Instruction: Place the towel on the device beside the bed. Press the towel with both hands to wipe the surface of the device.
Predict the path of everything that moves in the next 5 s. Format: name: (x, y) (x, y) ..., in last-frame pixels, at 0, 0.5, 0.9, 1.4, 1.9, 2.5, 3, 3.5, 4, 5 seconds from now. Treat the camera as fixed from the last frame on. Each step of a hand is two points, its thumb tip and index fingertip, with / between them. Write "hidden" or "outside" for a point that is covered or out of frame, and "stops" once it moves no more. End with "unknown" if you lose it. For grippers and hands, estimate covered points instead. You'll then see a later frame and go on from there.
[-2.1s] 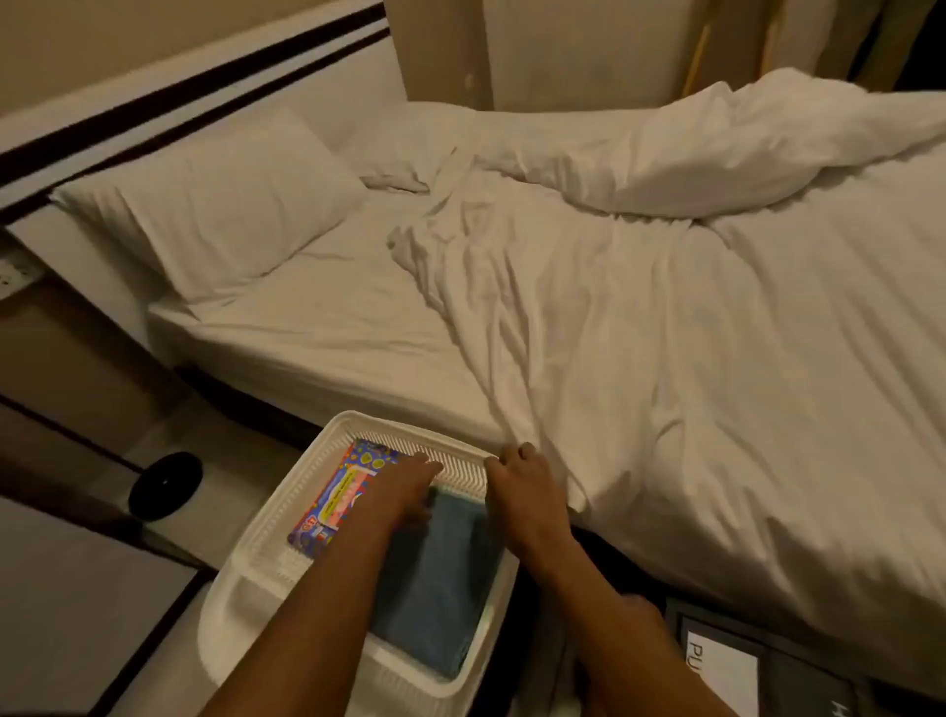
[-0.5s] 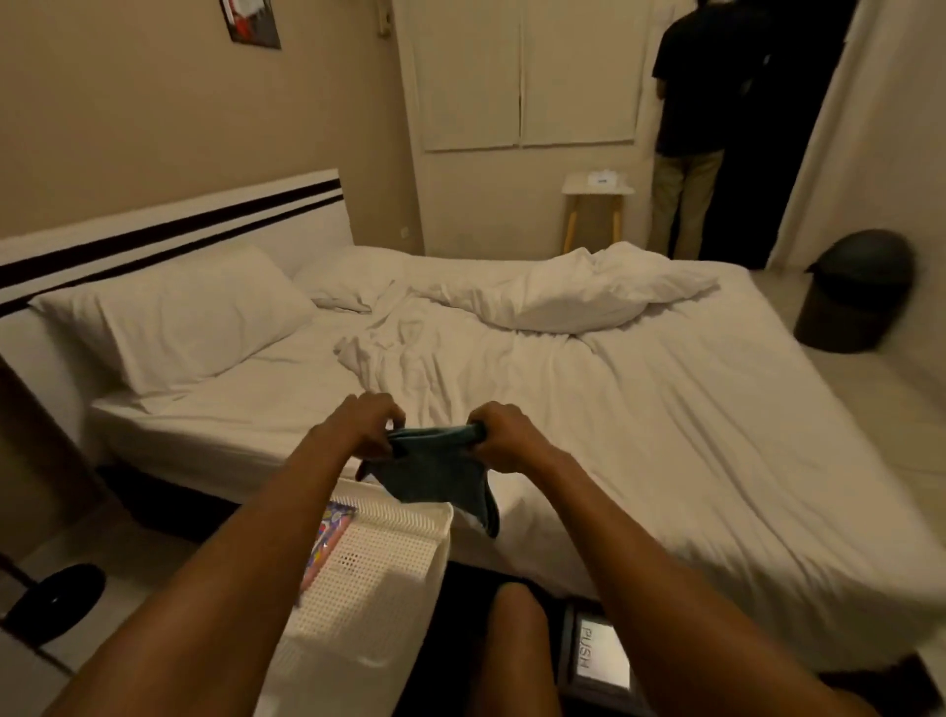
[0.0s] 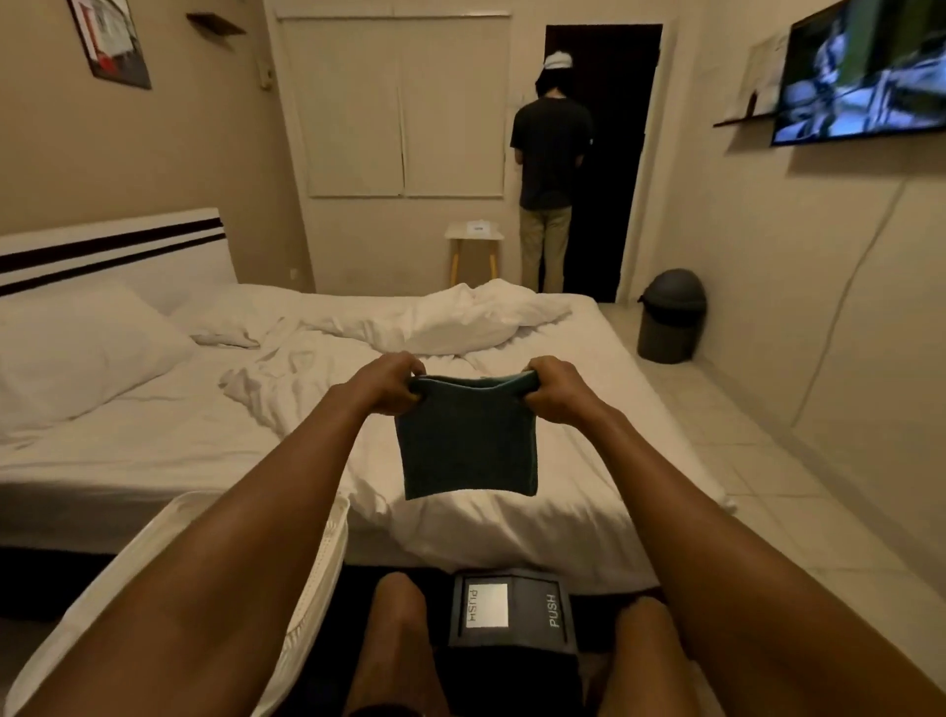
folded blue towel: (469, 435) (510, 526) (526, 567) (526, 592) (533, 632) (541, 622) (529, 606) (537, 616) (529, 610) (524, 600)
left hand: (418, 398)/(421, 389) (461, 487)/(465, 484) (471, 542)/(478, 538) (478, 564)/(486, 561) (484, 608)/(490, 601) (497, 593)/(496, 582) (481, 582)/(471, 567) (477, 610)/(471, 583) (474, 608)/(470, 581) (472, 604)/(462, 578)
right hand: (522, 398)/(523, 388) (575, 505)/(568, 502) (590, 544)/(578, 542) (589, 571)/(577, 573) (596, 606)/(575, 605) (585, 586)/(575, 578) (525, 594)/(532, 568) (509, 622)/(518, 586) (497, 617)/(506, 579) (491, 608)/(500, 569)

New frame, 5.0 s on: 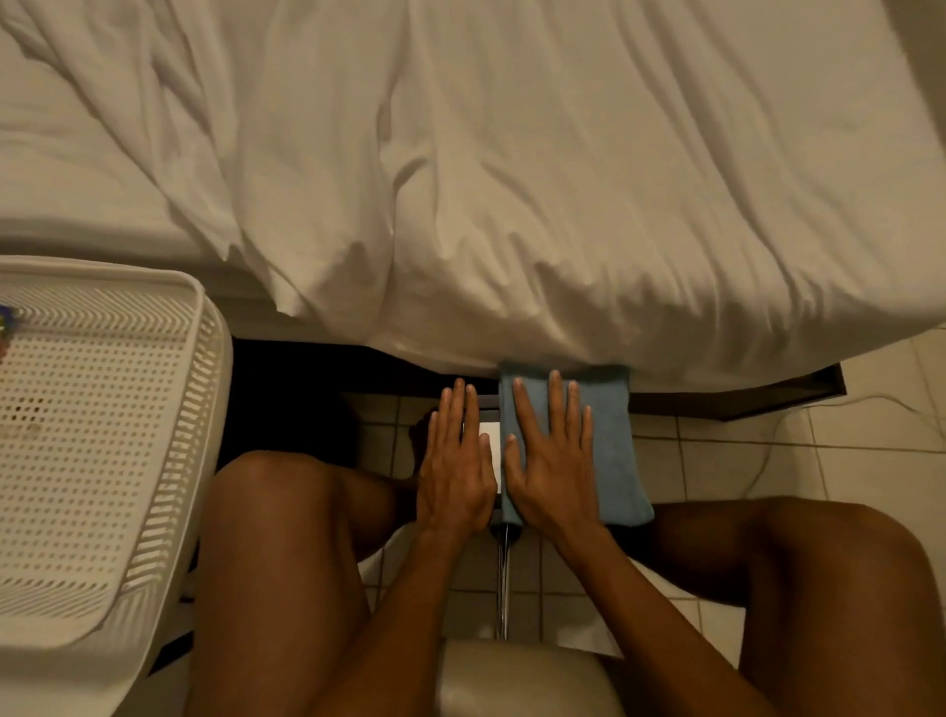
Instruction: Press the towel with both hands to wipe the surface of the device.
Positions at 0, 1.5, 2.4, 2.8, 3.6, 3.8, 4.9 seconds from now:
folded blue towel: (569, 445) (591, 475) (589, 461) (590, 462) (584, 452) (588, 469) (595, 473)
left hand: (481, 436)/(464, 391) (510, 439)/(494, 392) (516, 438)/(500, 389) stops
right hand: (510, 438)/(529, 383) (549, 467)/(573, 418) (554, 465)/(574, 413) (543, 439)/(559, 388) (535, 427)/(543, 378) (543, 459)/(554, 408) (556, 446)/(585, 403)

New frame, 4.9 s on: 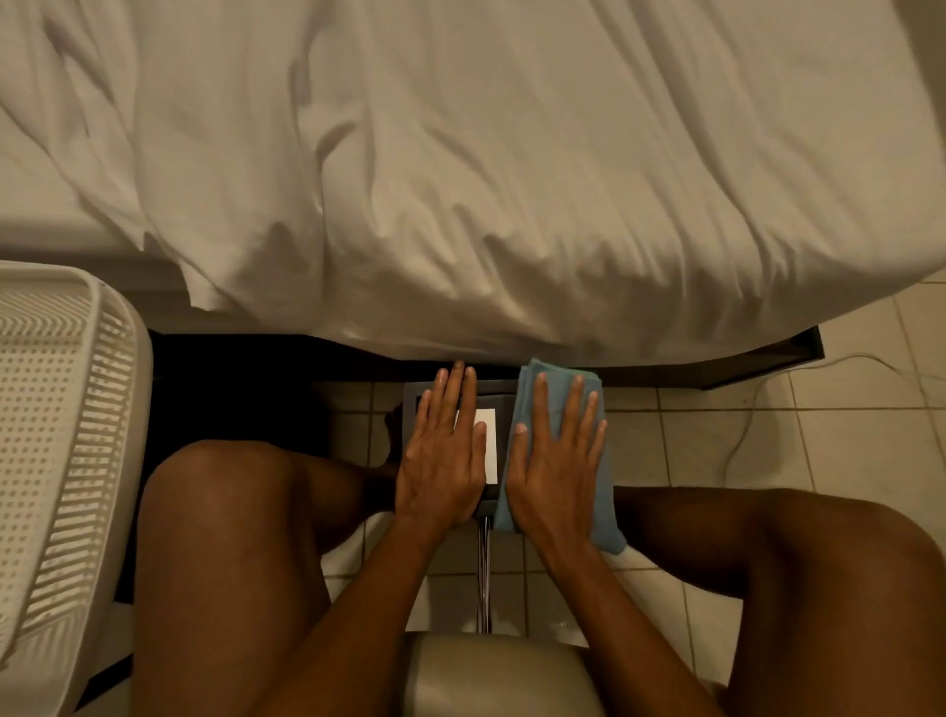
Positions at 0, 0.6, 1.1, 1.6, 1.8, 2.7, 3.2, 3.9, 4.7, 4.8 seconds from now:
folded blue towel: (562, 455) (563, 439) (560, 471) (568, 440) (563, 471) (566, 439) (566, 438) (565, 436) (562, 446) (571, 436)
right hand: (521, 429)/(551, 383) (525, 414)/(552, 365) (520, 453)/(552, 406) (530, 419)/(557, 369) (522, 454)/(553, 407) (530, 435)/(553, 386) (531, 428)/(550, 378) (530, 428)/(550, 379) (530, 419)/(543, 366) (545, 399)/(563, 350)

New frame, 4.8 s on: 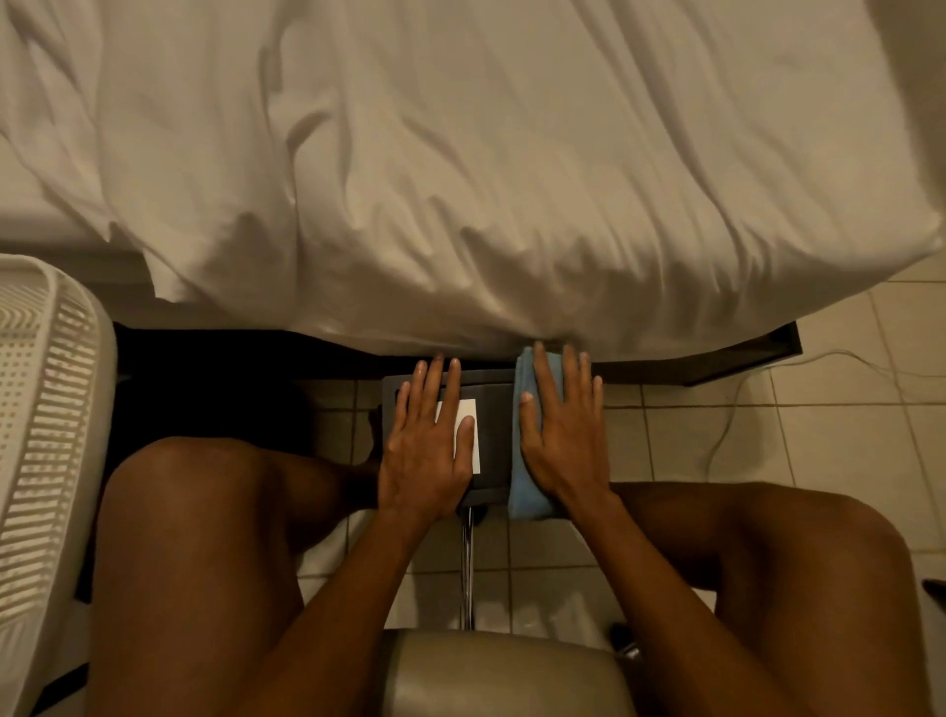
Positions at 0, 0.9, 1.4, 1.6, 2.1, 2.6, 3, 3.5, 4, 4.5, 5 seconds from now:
folded blue towel: (551, 432) (548, 448) (553, 433) (546, 448) (543, 433) (535, 431) (539, 439) stops
left hand: (467, 417)/(449, 364) (464, 417)/(446, 364) (465, 417)/(449, 364) (466, 417)/(448, 365) (464, 413)/(449, 363) (460, 414)/(448, 365) (456, 421)/(443, 368) (448, 414)/(441, 363) stops
right hand: (525, 395)/(543, 345) (513, 426)/(536, 376) (527, 401)/(556, 358) (505, 425)/(528, 377) (495, 418)/(509, 365) (490, 415)/(493, 364) (497, 423)/(503, 368) (499, 467)/(480, 415) (511, 451)/(496, 398) (494, 425)/(510, 369) (511, 407)/(537, 360)

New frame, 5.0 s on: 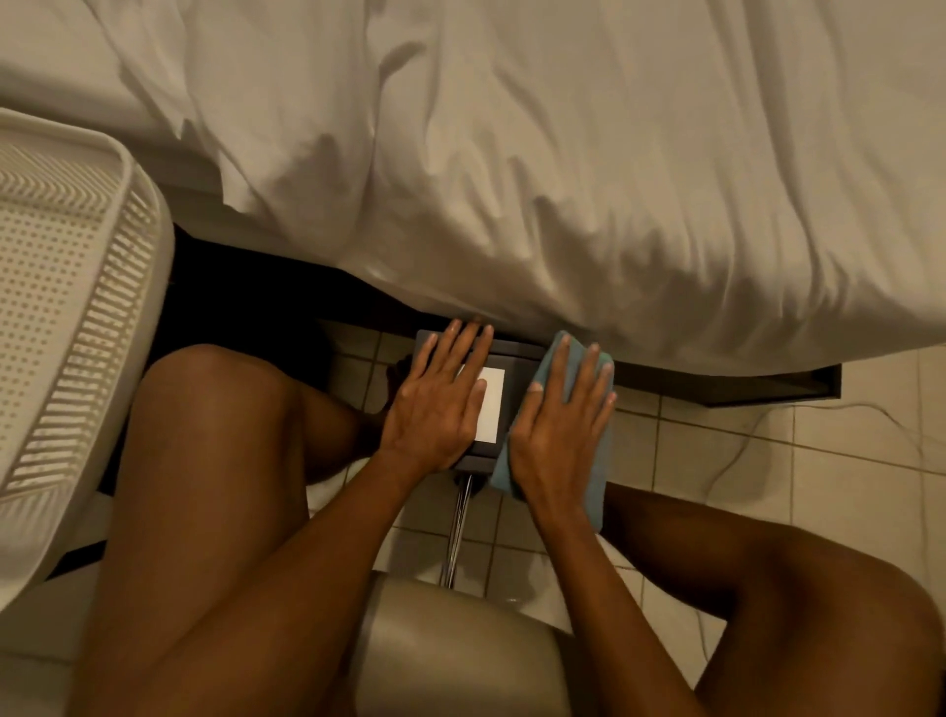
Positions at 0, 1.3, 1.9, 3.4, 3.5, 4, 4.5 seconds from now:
folded blue towel: (560, 426) (565, 426) (567, 446) (576, 447) (578, 433) (576, 442) (581, 464)
right hand: (540, 389)/(576, 348) (532, 403)/(569, 358) (543, 429)/(580, 385) (555, 447)/(583, 398) (561, 415)/(587, 367) (559, 439)/(587, 392) (556, 473)/(589, 426)

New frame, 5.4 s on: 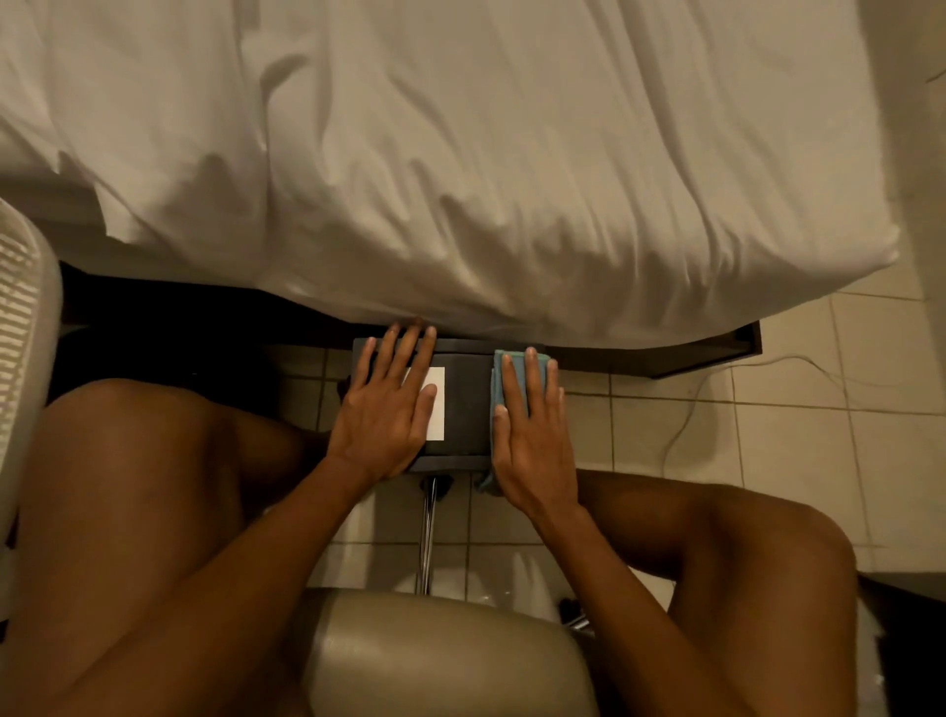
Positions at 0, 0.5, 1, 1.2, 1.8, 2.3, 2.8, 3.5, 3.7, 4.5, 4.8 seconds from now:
folded blue towel: (525, 423) (516, 408) (507, 437) (510, 411) (501, 408) (501, 413) (503, 418) (505, 425) (507, 431) (509, 424) (507, 422)
left hand: (429, 386)/(422, 331) (428, 386)/(423, 331) (427, 387)/(421, 333) (426, 381)/(421, 328) (425, 382)/(416, 329) (424, 383)/(417, 330) (431, 389)/(427, 337) (425, 404)/(413, 351) stops
right hand: (499, 406)/(515, 356) (473, 382)/(490, 330) (470, 420)/(488, 371) (478, 377)/(503, 334) (456, 385)/(471, 333) (454, 395)/(469, 343) (456, 386)/(471, 337) (458, 395)/(473, 343) (473, 391)/(503, 347) stops

